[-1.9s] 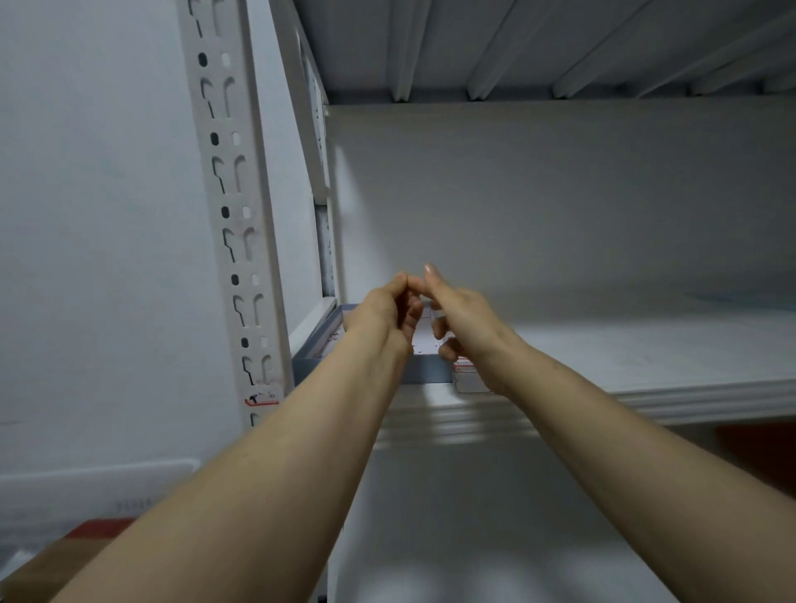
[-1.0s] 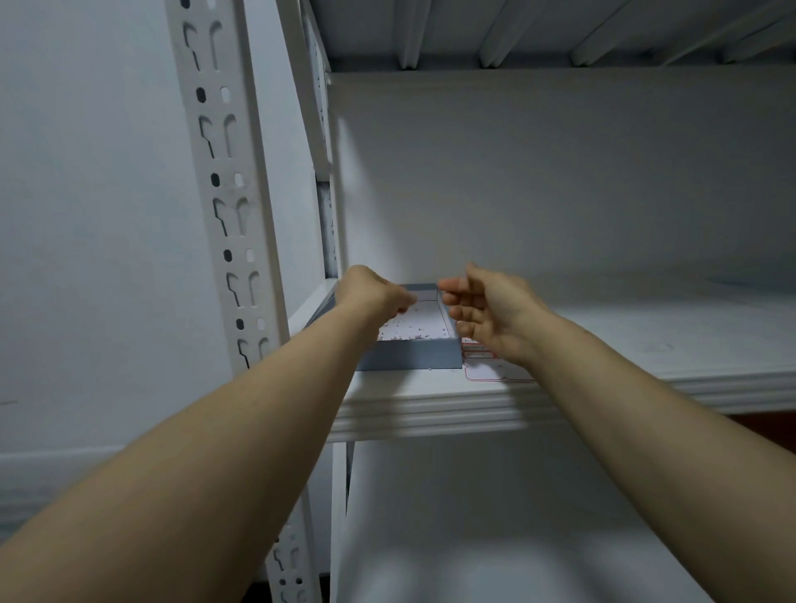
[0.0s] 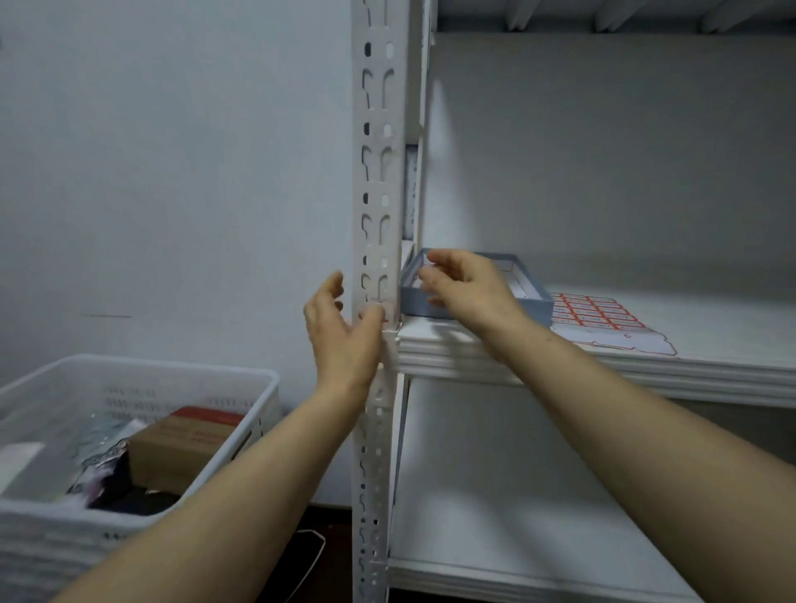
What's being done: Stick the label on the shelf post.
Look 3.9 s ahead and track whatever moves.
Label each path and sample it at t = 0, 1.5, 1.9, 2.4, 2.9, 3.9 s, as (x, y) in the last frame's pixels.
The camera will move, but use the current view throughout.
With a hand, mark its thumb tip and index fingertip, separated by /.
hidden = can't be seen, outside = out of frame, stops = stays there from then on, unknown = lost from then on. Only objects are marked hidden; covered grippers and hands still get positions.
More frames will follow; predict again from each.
left hand: (372, 306)/(338, 271) (375, 311)/(386, 314) (376, 311)/(384, 314) (383, 310)/(378, 312) (380, 312)/(379, 311) (384, 313)/(385, 310)
right hand: (425, 269)/(425, 252) (387, 265)/(385, 261) stops

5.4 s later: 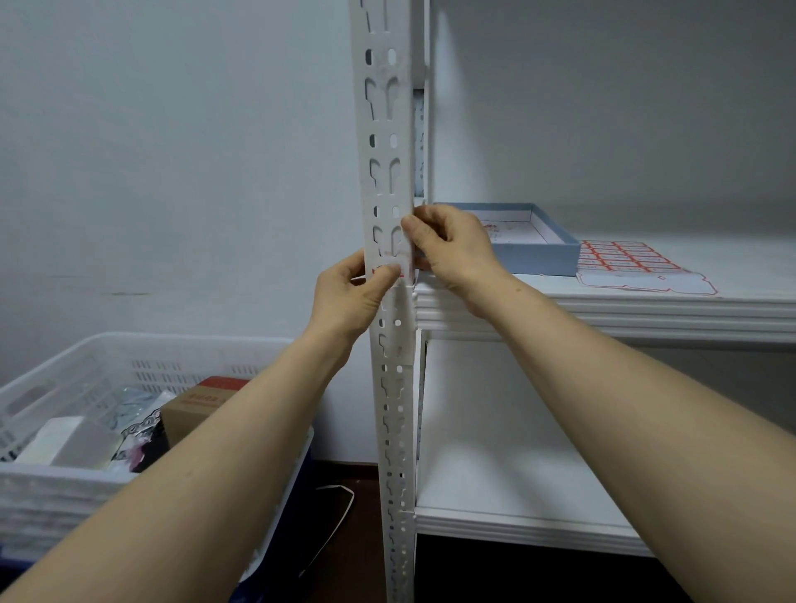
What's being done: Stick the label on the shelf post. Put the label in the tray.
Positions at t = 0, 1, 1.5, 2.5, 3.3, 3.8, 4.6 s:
left hand: (394, 264)/(401, 249) (395, 265)/(377, 245) (394, 268)/(379, 244) (394, 271)/(366, 243) (395, 271)/(396, 280) (372, 260)/(391, 282) (539, 205)/(521, 212)
right hand: (403, 215)/(402, 218) (401, 215)/(403, 219) (401, 216)/(403, 218) (400, 216)/(402, 220) (402, 217)/(404, 224) (405, 220)/(401, 228) (555, 196)/(545, 194)

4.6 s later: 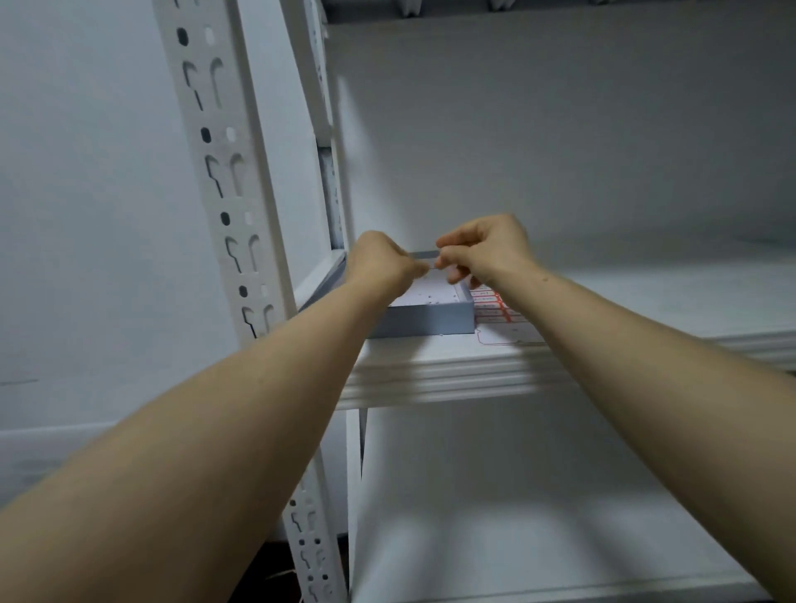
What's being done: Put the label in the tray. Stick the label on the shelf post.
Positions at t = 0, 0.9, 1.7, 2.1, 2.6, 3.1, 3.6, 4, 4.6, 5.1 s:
left hand: (431, 263)/(413, 273) (317, 332)/(284, 271) (271, 345)/(274, 362) (262, 344)/(282, 362) (270, 341)/(285, 355) (273, 346)/(275, 359) (267, 349)/(283, 356) (268, 346)/(290, 346) (268, 352)/(289, 352) (266, 352)/(295, 346)
right hand: (445, 253)/(436, 251) (361, 274)/(346, 269) (272, 288)/(274, 288) stops

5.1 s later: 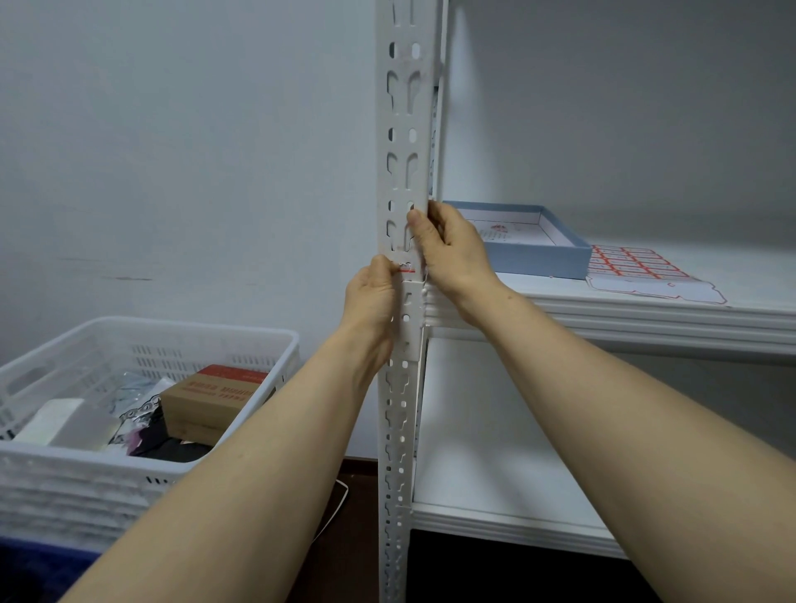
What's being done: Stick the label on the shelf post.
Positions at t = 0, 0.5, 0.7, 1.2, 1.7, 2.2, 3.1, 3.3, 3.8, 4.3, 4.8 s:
left hand: (393, 266)/(420, 265) (393, 272)/(407, 273) (395, 272)/(402, 271) (403, 262)/(411, 271) (398, 265)/(409, 279) (409, 259)/(421, 271) (401, 264)/(399, 269) (404, 260)/(401, 277) (403, 268)/(400, 289) (402, 264)/(396, 294) (401, 272)/(390, 260)

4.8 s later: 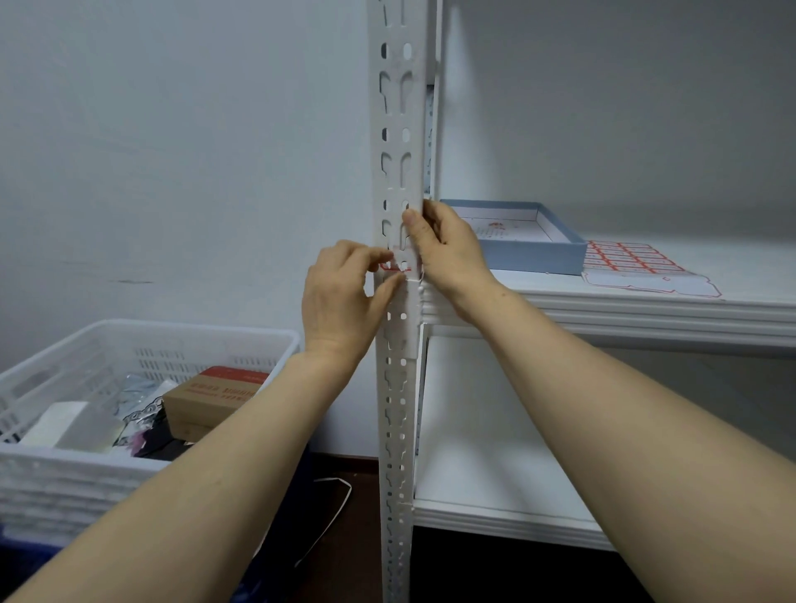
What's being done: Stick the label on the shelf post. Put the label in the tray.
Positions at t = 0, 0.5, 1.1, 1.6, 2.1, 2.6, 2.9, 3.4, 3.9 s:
left hand: (398, 270)/(387, 259) (397, 262)/(391, 267) (397, 265)/(389, 271) (400, 262)/(393, 269) (394, 275)/(384, 283) (479, 227)/(476, 229) (534, 186)/(524, 180) (552, 184)/(534, 196) (532, 197)/(528, 202)
right hand: (405, 208)/(404, 204) (404, 207)/(404, 204) (404, 207)/(403, 206) (406, 206)/(404, 205) (404, 207)/(406, 206) (499, 179)/(479, 178) (580, 160)/(559, 166) (574, 174)/(557, 179) (566, 176)/(547, 184)

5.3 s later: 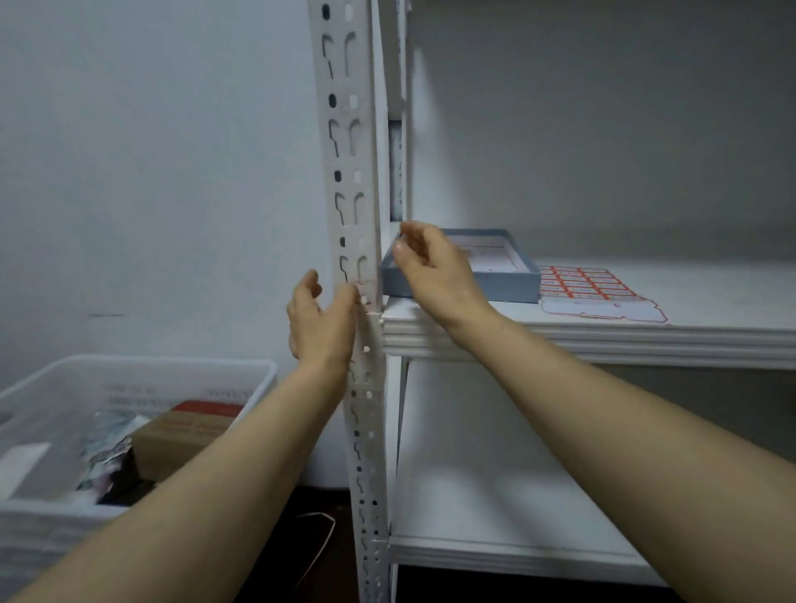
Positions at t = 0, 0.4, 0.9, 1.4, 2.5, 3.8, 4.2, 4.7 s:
small red and white label: hidden (353, 297) (348, 300) (347, 300) (350, 299) (347, 301) (362, 252) hidden
left hand: (353, 284)/(314, 270) (368, 297)/(371, 298) (364, 299)/(360, 296) (362, 300)/(360, 295) (364, 311)/(362, 295) (347, 297)/(361, 296) (362, 252)/(371, 249) (469, 209)/(485, 226)
right hand: (398, 242)/(398, 222) (368, 242)/(359, 236) (363, 240)/(362, 236) (363, 241)/(363, 236) (361, 240)/(363, 235) (366, 244)/(363, 239) (424, 211)/(410, 212) (517, 197)/(502, 202)

